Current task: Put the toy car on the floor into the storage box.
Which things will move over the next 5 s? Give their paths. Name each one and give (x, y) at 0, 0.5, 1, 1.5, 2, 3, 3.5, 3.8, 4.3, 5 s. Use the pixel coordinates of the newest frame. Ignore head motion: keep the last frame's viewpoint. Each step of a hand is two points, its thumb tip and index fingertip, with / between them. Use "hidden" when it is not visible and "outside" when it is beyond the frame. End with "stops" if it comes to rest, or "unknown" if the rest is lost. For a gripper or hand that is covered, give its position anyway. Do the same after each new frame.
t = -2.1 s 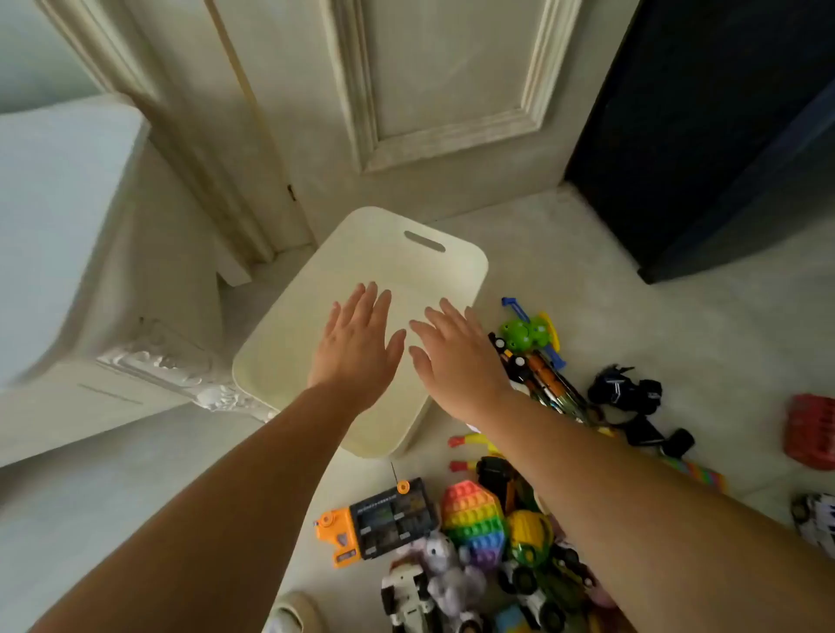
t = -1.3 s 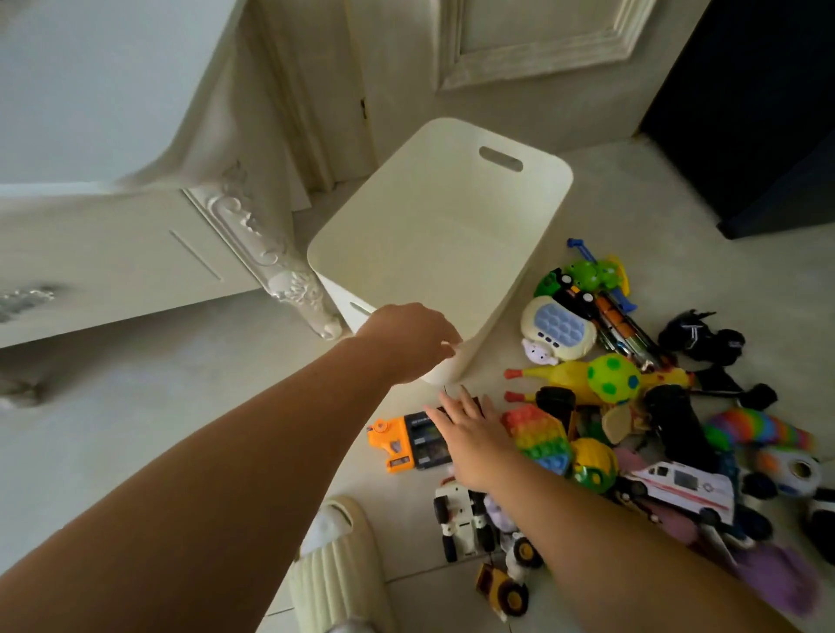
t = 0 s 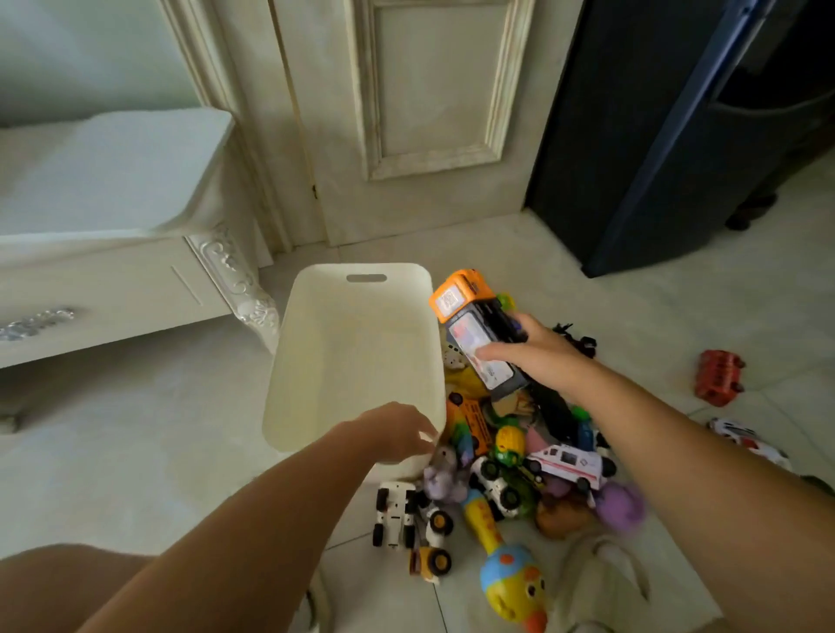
orange and black toy truck: (480, 333) (362, 388) (320, 425) stops
large toy ambulance with colored buttons: (750, 444) (750, 444) (750, 444) (750, 444) (734, 473) (611, 324) (389, 278) (361, 317) (373, 334) (372, 334)
left hand: (432, 442)/(431, 429) (316, 358)/(333, 344) (297, 368)/(331, 347) (444, 292)/(467, 290) (694, 397)/(717, 390) (603, 351)/(601, 274) (361, 291)/(364, 228) (343, 326)/(340, 284) (352, 343)/(354, 311) (387, 319)/(402, 299)
right hand: (470, 350)/(485, 316) (343, 378)/(353, 391) (331, 416)/(328, 415) (492, 305)/(482, 300) (762, 439)/(773, 427) (626, 348)/(664, 311) (409, 292)/(408, 237) (380, 329)/(373, 294) (390, 330)/(386, 311) (425, 297)/(412, 291)

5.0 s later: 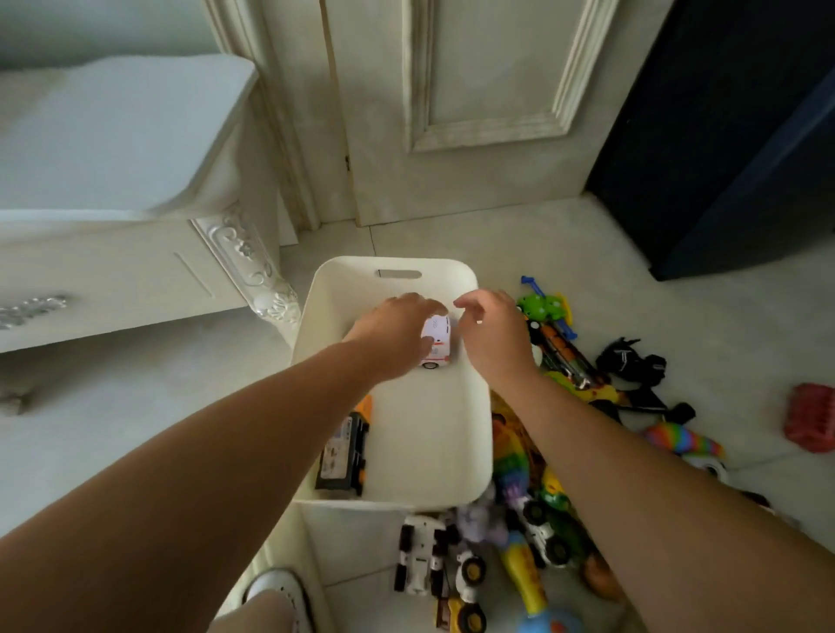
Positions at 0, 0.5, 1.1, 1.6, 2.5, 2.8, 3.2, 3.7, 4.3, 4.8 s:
small red and white toy truck: (421, 555) (421, 555) (430, 544) (442, 588) (433, 445) (378, 346) (358, 362) (364, 369) (369, 376) (362, 375)
small yellow and white toy truck: (463, 591) (463, 591) (463, 591) (486, 620) (521, 512) (425, 397) (386, 387) (383, 392) (405, 405) (427, 381)
left hand: (432, 338)/(451, 312) (479, 588)/(474, 577) (467, 555)/(419, 538) (471, 551)/(433, 538) (470, 403)/(473, 431) (365, 321)/(369, 320) (339, 329)/(349, 327) (355, 374)/(357, 376) (359, 424)/(367, 380) (358, 440)/(362, 383)
right hand: (481, 312)/(465, 302) (538, 539)/(520, 534) (464, 563)/(477, 578) (477, 593)/(473, 582) (464, 417)/(454, 412) (399, 336)/(411, 347) (370, 354)/(373, 371) (360, 362)/(366, 372) (427, 377)/(419, 389) (420, 375)/(425, 383)

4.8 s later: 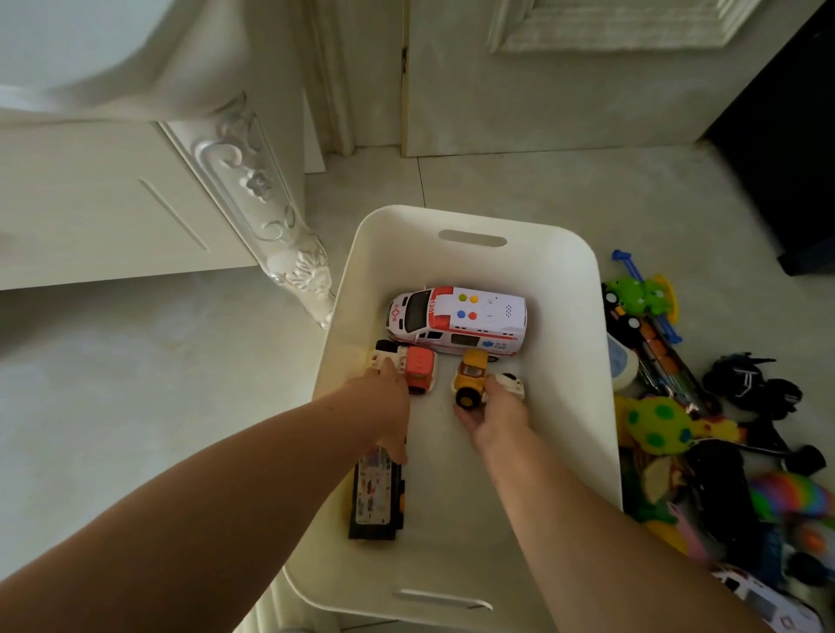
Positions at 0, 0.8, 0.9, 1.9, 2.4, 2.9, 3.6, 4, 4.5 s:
small yellow and white toy truck: (485, 381) (469, 383) stops
orange toy school bus: hidden hidden hidden hidden (556, 460) (620, 435) (662, 444) (682, 438) (575, 360)
green toy truck with white underside: (643, 624) (643, 624) (643, 624) (643, 624) (643, 624) (643, 624) (620, 602) outside outside
left hand: (396, 458)/(402, 376) (392, 443)/(394, 399) (393, 444)/(394, 400) (715, 475)/(699, 454) (599, 465)/(602, 489) (718, 482)/(658, 447) (794, 501)/(722, 454) (812, 499)/(753, 473) (652, 367)/(678, 392)
right hand: (477, 373)/(479, 381) (435, 433)/(424, 434) (399, 457)/(390, 460) (683, 516)/(659, 526) (575, 477)/(587, 443) (659, 500)/(683, 421) (615, 609)/(624, 552) (732, 616)/(700, 573) outside/(796, 473)

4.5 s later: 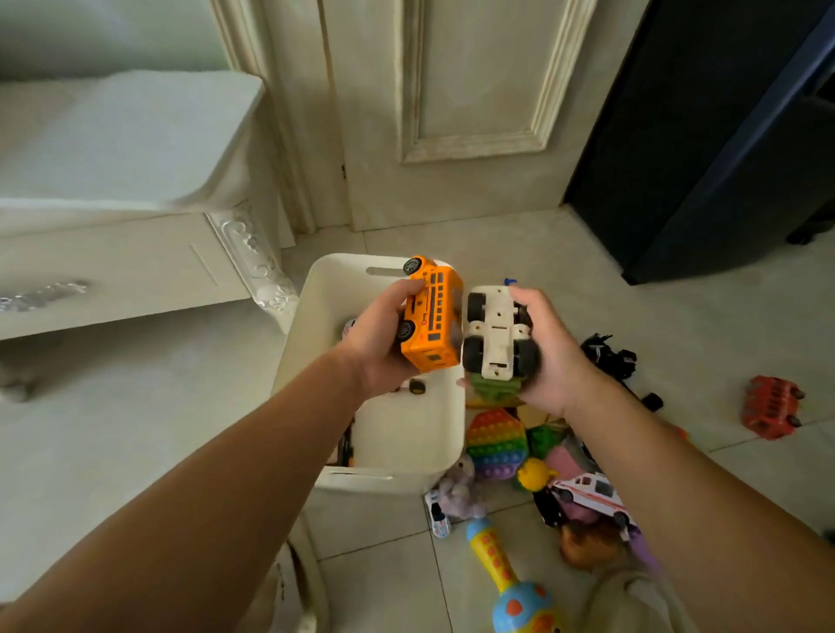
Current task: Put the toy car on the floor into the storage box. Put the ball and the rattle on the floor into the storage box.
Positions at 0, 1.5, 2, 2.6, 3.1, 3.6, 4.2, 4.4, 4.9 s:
orange toy school bus: (431, 315) (369, 380) (389, 413) (412, 453) stops
green toy truck with white underside: (497, 339) (357, 448) (362, 453) (371, 466) (375, 459) stops
yellow spotted ball: (530, 381) (530, 381) (530, 381) (530, 381) (528, 379) (537, 347) (504, 278) (475, 271) (384, 327)
white and blue push-button game: (490, 338) (490, 338) (490, 338) (490, 338) (490, 338) (490, 338) (494, 339) (491, 340) (499, 277)
left hand: (422, 284)/(447, 300) (342, 346)/(365, 361) (370, 405)/(363, 412) (380, 432)/(367, 423) (399, 382)/(391, 378) (534, 363)/(544, 315) (516, 281)/(503, 252) (481, 272)/(474, 249) (388, 309)/(385, 318)
right hand: (501, 293)/(467, 308) (378, 349)/(364, 374) unknown

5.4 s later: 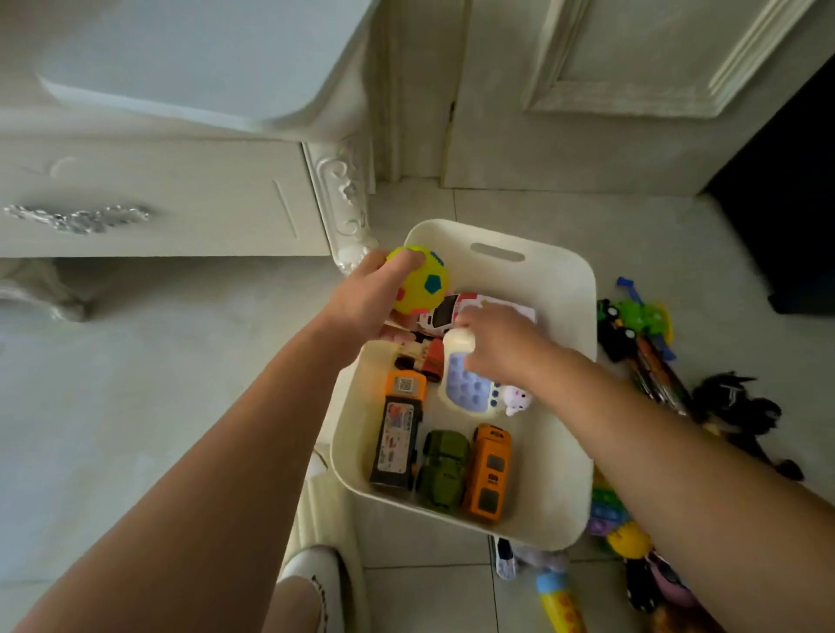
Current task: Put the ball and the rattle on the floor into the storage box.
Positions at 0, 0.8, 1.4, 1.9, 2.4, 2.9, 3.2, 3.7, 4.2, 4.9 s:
yellow spotted ball: (415, 279) (481, 336) (511, 405) stops
white and blue push-button game: (472, 378) (455, 398) (456, 395) (462, 395) (455, 394) stops
rainbow octagonal pop-it: (605, 506) (605, 506) (605, 506) (605, 506) (605, 506) (629, 492) (621, 502) (716, 509) (554, 320) (394, 279)
wooden clapper toy: (647, 461) (647, 461) (647, 461) (647, 461) (647, 461) (655, 462) (665, 463) (682, 465) outside (417, 323)
left hand: (418, 255)/(413, 265) (507, 346)/(475, 314) (437, 380)/(443, 361) (462, 418)/(450, 378) (750, 410)/(769, 382) (627, 507)/(625, 450) (620, 494)/(624, 457) (669, 464)/(679, 450) (528, 270)/(510, 278) (392, 261)/(382, 263)
right hand: (476, 351)/(464, 326) (476, 308)/(466, 311) (515, 404)/(516, 387) (518, 386)/(507, 367) (698, 471)/(685, 462) (657, 494)/(644, 436) (637, 473)/(634, 460) (665, 485)/(657, 467) outside (427, 352)/(405, 332)

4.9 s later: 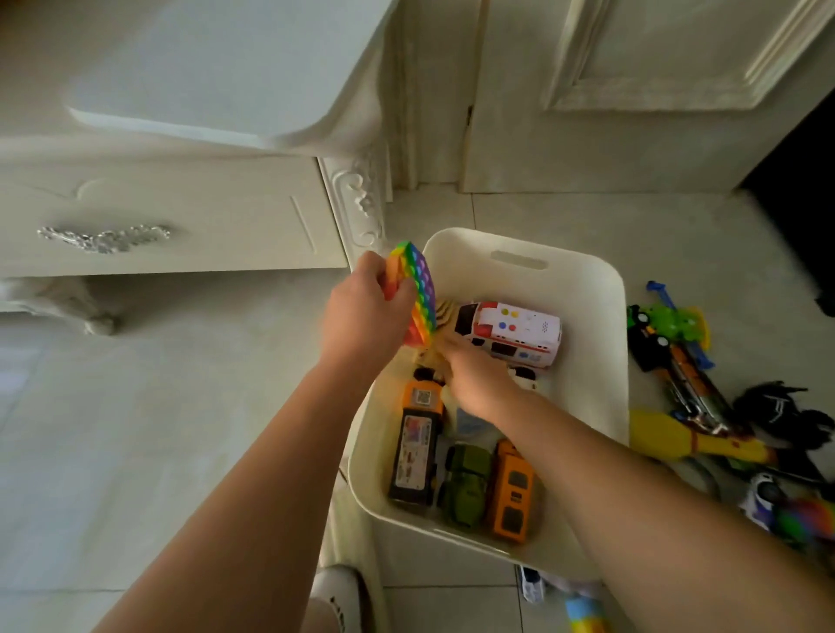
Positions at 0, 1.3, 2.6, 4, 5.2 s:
rainbow octagonal pop-it: (412, 295) (485, 466) (485, 466) (485, 466) (488, 474)
yellow and blue duck rattle: (586, 616) (586, 616) outside (529, 364) (517, 368)
small white toy ambulance: outside outside outside (657, 378) (530, 504)
left hand: (411, 275)/(400, 277) (829, 598)/(825, 574) outside (488, 364)/(494, 334) (470, 517)/(472, 464)
right hand: (448, 365)/(425, 344) (761, 525)/(734, 515) outside (638, 338)/(627, 329) (529, 485)/(536, 455)

